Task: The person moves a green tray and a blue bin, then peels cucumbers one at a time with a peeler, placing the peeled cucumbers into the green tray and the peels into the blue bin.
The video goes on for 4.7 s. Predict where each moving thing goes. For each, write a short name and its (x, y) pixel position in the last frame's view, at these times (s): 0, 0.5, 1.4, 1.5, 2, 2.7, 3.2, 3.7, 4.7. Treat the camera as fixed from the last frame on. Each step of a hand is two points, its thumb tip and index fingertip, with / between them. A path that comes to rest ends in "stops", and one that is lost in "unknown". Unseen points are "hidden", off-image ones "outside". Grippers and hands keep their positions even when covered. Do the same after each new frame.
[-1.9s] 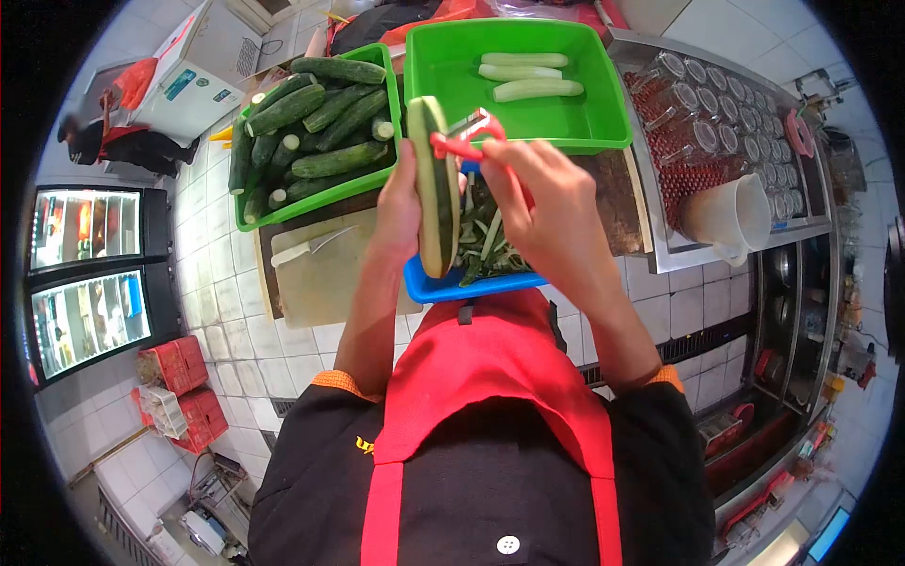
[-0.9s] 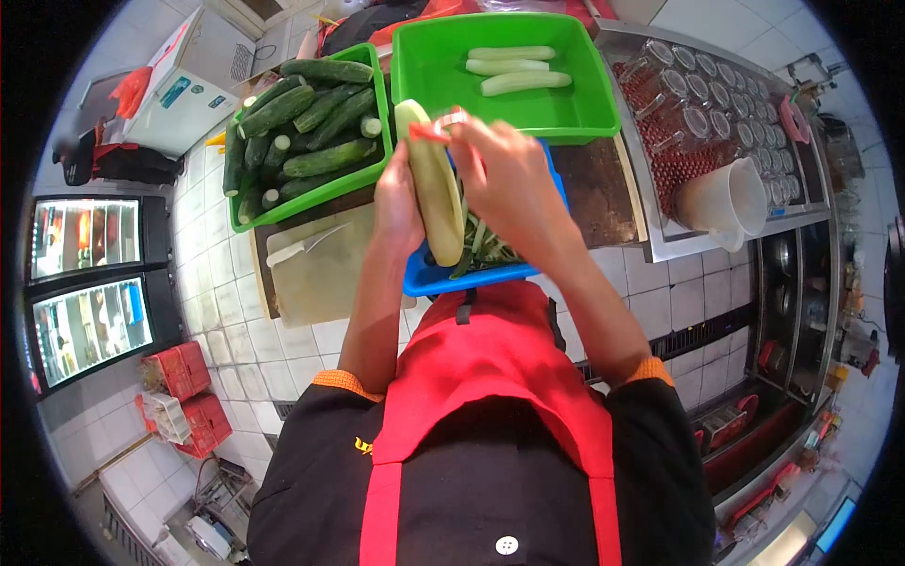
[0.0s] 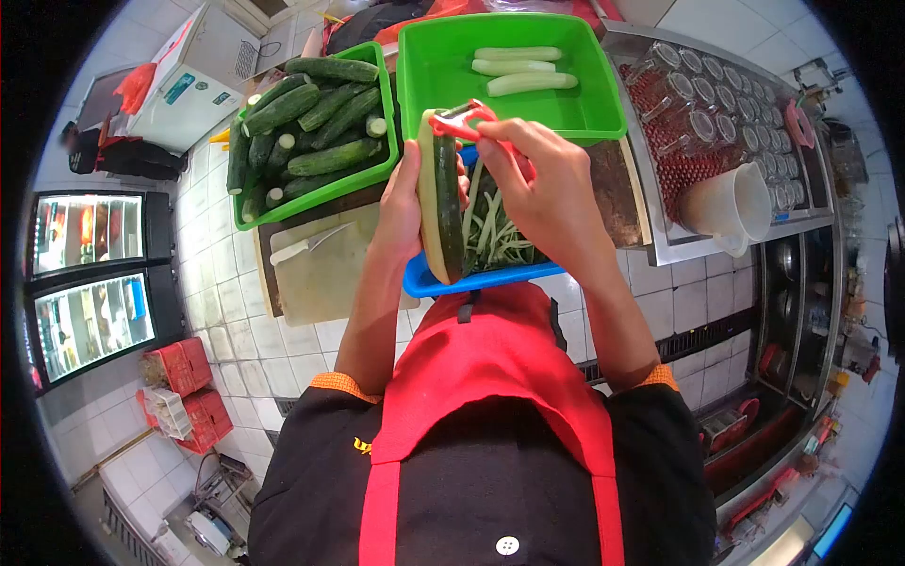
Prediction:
red peeler: (464, 123) (454, 267) (451, 257) (458, 227) (423, 110) (440, 216) (417, 212) (475, 223) (498, 206)
long cucumber: (441, 195) (383, 176) (364, 165) (374, 164) (417, 181) (367, 170) (375, 180) (368, 182) (366, 191)
left hand: (400, 135)/(451, 145) (330, 138)/(369, 125) (309, 134)/(351, 122) (319, 125)/(366, 119) (380, 123)/(423, 124) (322, 137)/(364, 123) (321, 149)/(365, 137) (327, 136)/(363, 140) (323, 148)/(372, 146)
right hand: (491, 141)/(489, 129) (474, 278)/(474, 268) (468, 266)/(466, 259) (474, 244)/(476, 237) (447, 134)/(446, 116) (464, 228)/(461, 216) (437, 223)/(439, 217) (493, 232)/(492, 227) (517, 212)/(511, 206)

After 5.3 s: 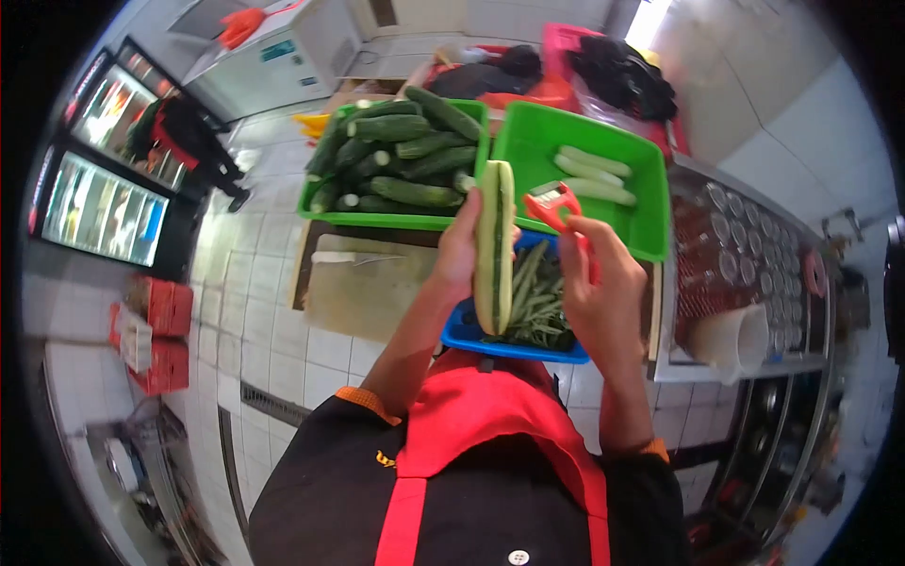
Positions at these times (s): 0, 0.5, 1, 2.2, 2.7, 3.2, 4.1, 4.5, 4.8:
red peeler: (554, 207) (515, 214) (539, 303) (569, 331) (575, 221) (503, 299) (495, 316) (542, 211) (502, 317)
long cucumber: (495, 248) (497, 246) (478, 220) (615, 177) stops
short thick cucumber: (389, 127) (389, 127) (389, 127) (394, 122) (527, 240) (481, 212) (471, 217) (504, 250) (480, 218)
left hand: (465, 184)/(513, 206) (470, 181)/(501, 182) (442, 166)/(477, 174) (408, 135)/(397, 106) (506, 192)/(545, 198) (448, 170)/(495, 184) (441, 171)/(484, 184) (485, 191)/(517, 205) (451, 175)/(492, 190)
right hand: (570, 234)/(575, 217) (531, 241)/(534, 231) (556, 315)/(557, 315) (579, 343)/(577, 339) (581, 255)/(587, 236) (513, 323)/(514, 314) (514, 320)/(523, 325) (554, 228)/(561, 229) (520, 325)/(524, 323)

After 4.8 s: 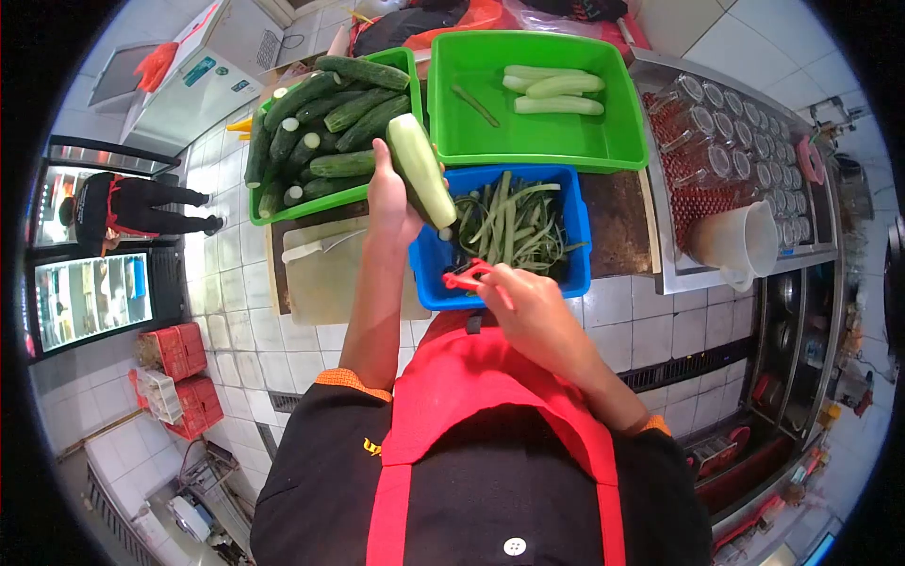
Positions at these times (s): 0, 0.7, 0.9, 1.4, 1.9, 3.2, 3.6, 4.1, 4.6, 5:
red peeler: (468, 276) (482, 160) (453, 268) (466, 182) (490, 198) (459, 279) (508, 185) (455, 269) (477, 161) (469, 235)
short thick cucumber: (421, 171) (455, 208) (412, 177) (441, 204) (453, 209) (412, 182) (464, 217) (411, 187) (452, 218) (418, 184)
left hand: (374, 136)/(427, 137) (423, 147)/(467, 154) (371, 136)/(418, 138) (407, 148)/(437, 145) (428, 150)/(473, 162) (361, 145)/(414, 138) (435, 155)/(479, 166) (368, 147)/(416, 144) (425, 152)/(465, 159) (382, 143)/(424, 144)
right hand: (490, 280)/(494, 276) (503, 184)/(500, 175) (476, 273)/(476, 266) (488, 207)/(486, 201) (513, 218)/(515, 214) (478, 293)/(474, 283) (528, 204)/(527, 195) (472, 287)/(474, 279) (497, 184)/(496, 177) (491, 252)/(490, 249)

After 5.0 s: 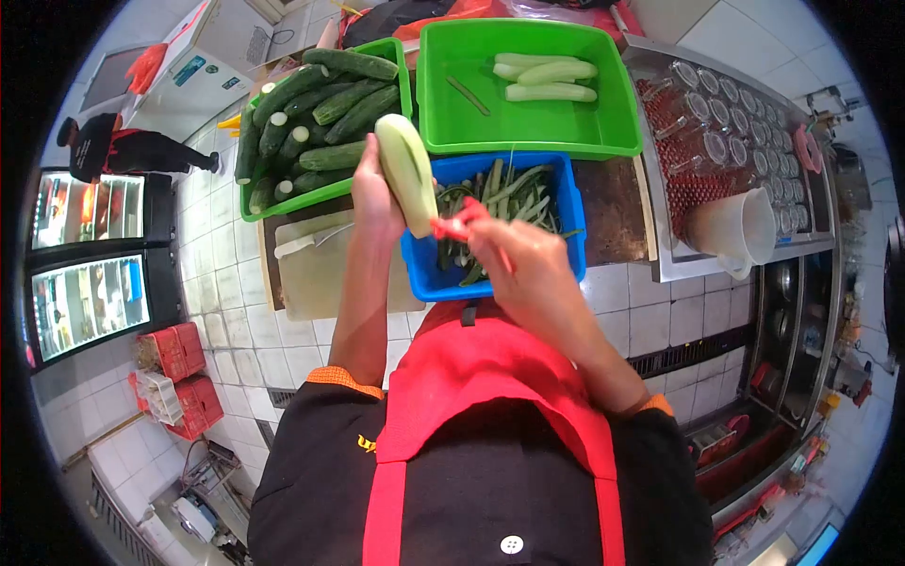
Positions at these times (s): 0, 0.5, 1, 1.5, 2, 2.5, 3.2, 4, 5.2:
red peeler: (458, 224) (466, 271) (478, 140) (468, 209) (457, 265) (478, 176) (466, 232) (565, 265) (622, 277)
short thick cucumber: (407, 174) (415, 174) (452, 204) (418, 180) (411, 174) (443, 226) (421, 177) (506, 159) (550, 107)
strip of cucumber peel: (468, 95) (468, 95) (468, 95) (468, 95) (468, 95) (468, 95) (468, 95) (468, 95) (547, 124)
left hand: (370, 133)/(412, 133) (372, 127)/(424, 133) (434, 140)/(474, 150) (376, 126)/(431, 134) (356, 130)/(419, 135) (435, 162)/(470, 182) (372, 137)/(421, 137) (489, 100)/(516, 113) (535, 115)/(528, 105)
right hand: (481, 240)/(480, 238) (489, 286)/(491, 275) (500, 156)/(500, 149) (490, 227)/(490, 223) (479, 272)/(480, 265) (507, 191)/(505, 181) (489, 251)/(490, 249) (580, 274)/(575, 275) (632, 285)/(623, 284)

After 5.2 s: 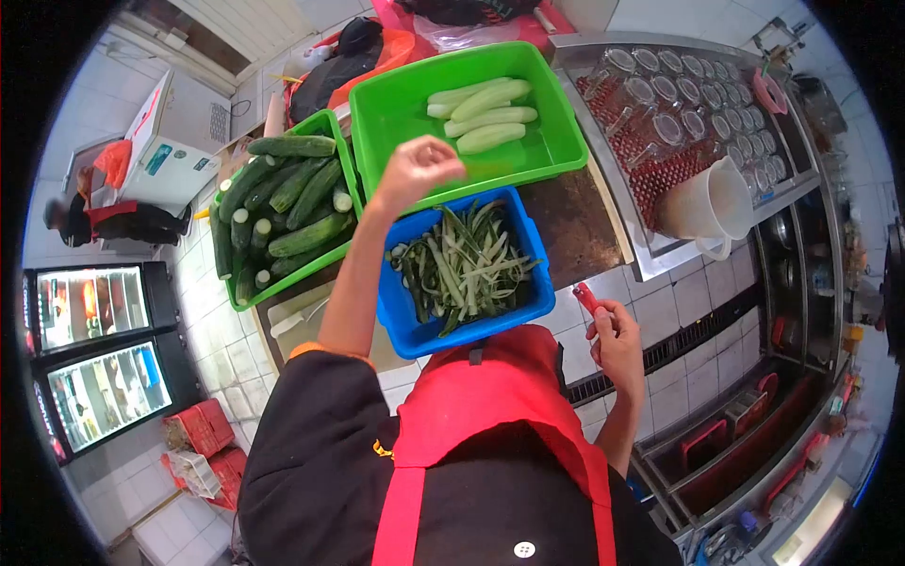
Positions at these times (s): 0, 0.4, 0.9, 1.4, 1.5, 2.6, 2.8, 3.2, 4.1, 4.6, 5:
red peeler: (588, 299) (548, 275) (534, 275) (492, 267) (452, 266) (410, 204) (426, 210) (430, 241) (424, 255) (379, 256) (418, 309)
long dark cucumber: (221, 241) (221, 241) (217, 227) (195, 266) (211, 269) (400, 269) (412, 275) (413, 263) (374, 253) (377, 265) (347, 249)
left hand: (462, 163)/(457, 151) (290, 207)/(268, 197) (229, 230)/(212, 240) (171, 262)/(196, 246) (181, 267)/(216, 249) (370, 254)/(404, 224) (380, 254)/(417, 227) (373, 237)/(418, 218) (329, 225)/(380, 215) (338, 231)/(383, 220) (301, 226)/(345, 201)
right hand: (599, 305)/(592, 304) (552, 286)/(554, 277) (543, 286)/(543, 276) (502, 276)/(497, 267) (473, 281)/(462, 269) (439, 226)/(435, 210) (448, 231)/(449, 215) (455, 265)/(453, 248) (450, 262)/(447, 251) (406, 271)/(407, 263) (440, 321)/(436, 311)

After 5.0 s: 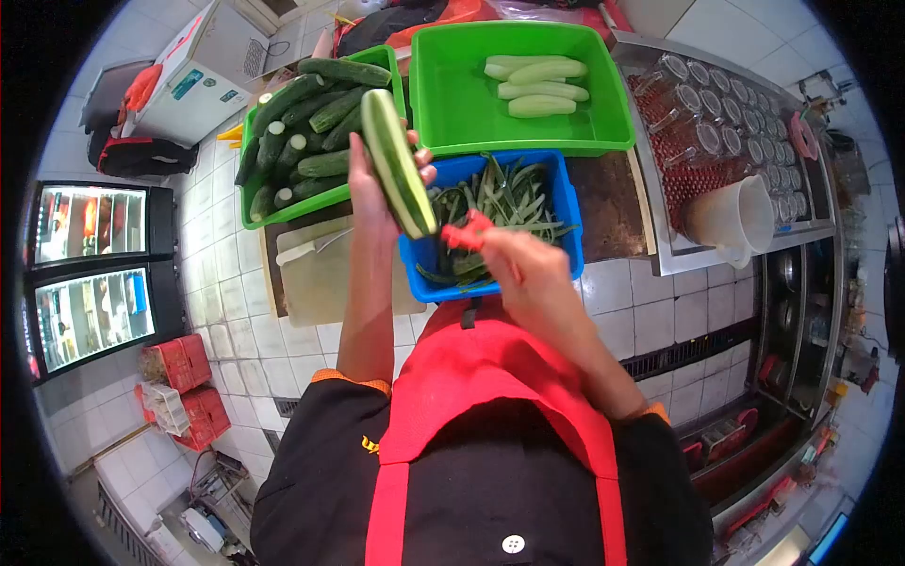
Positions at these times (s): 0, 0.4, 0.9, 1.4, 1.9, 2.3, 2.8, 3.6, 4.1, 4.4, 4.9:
red peeler: (467, 232) (461, 123) (465, 194) (470, 266) (473, 118) (452, 214) (471, 119) (478, 208) (466, 146) (449, 277) (457, 137)
long dark cucumber: (397, 164) (438, 198) (418, 167) (410, 163) (442, 193) (393, 166) (443, 200) (412, 188) (437, 222) (387, 185) (431, 212)
left hand: (354, 132)/(406, 117) (404, 150)/(439, 149) (378, 133)/(425, 140) (364, 127)/(415, 133) (411, 132)/(462, 146) (349, 127)/(393, 118) (414, 137)/(457, 145) (374, 127)/(426, 133) (413, 149)/(455, 160) (344, 153)/(385, 140) (405, 145)/(443, 139)
right hand: (488, 248)/(486, 238) (481, 147)/(480, 133) (489, 211)/(488, 200) (491, 277)/(488, 273) (495, 143)/(493, 125) (476, 232)/(474, 223) (493, 151)/(496, 144) (503, 226)/(499, 218) (489, 166)/(486, 155) (469, 283)/(468, 277) (483, 164)/(485, 160)

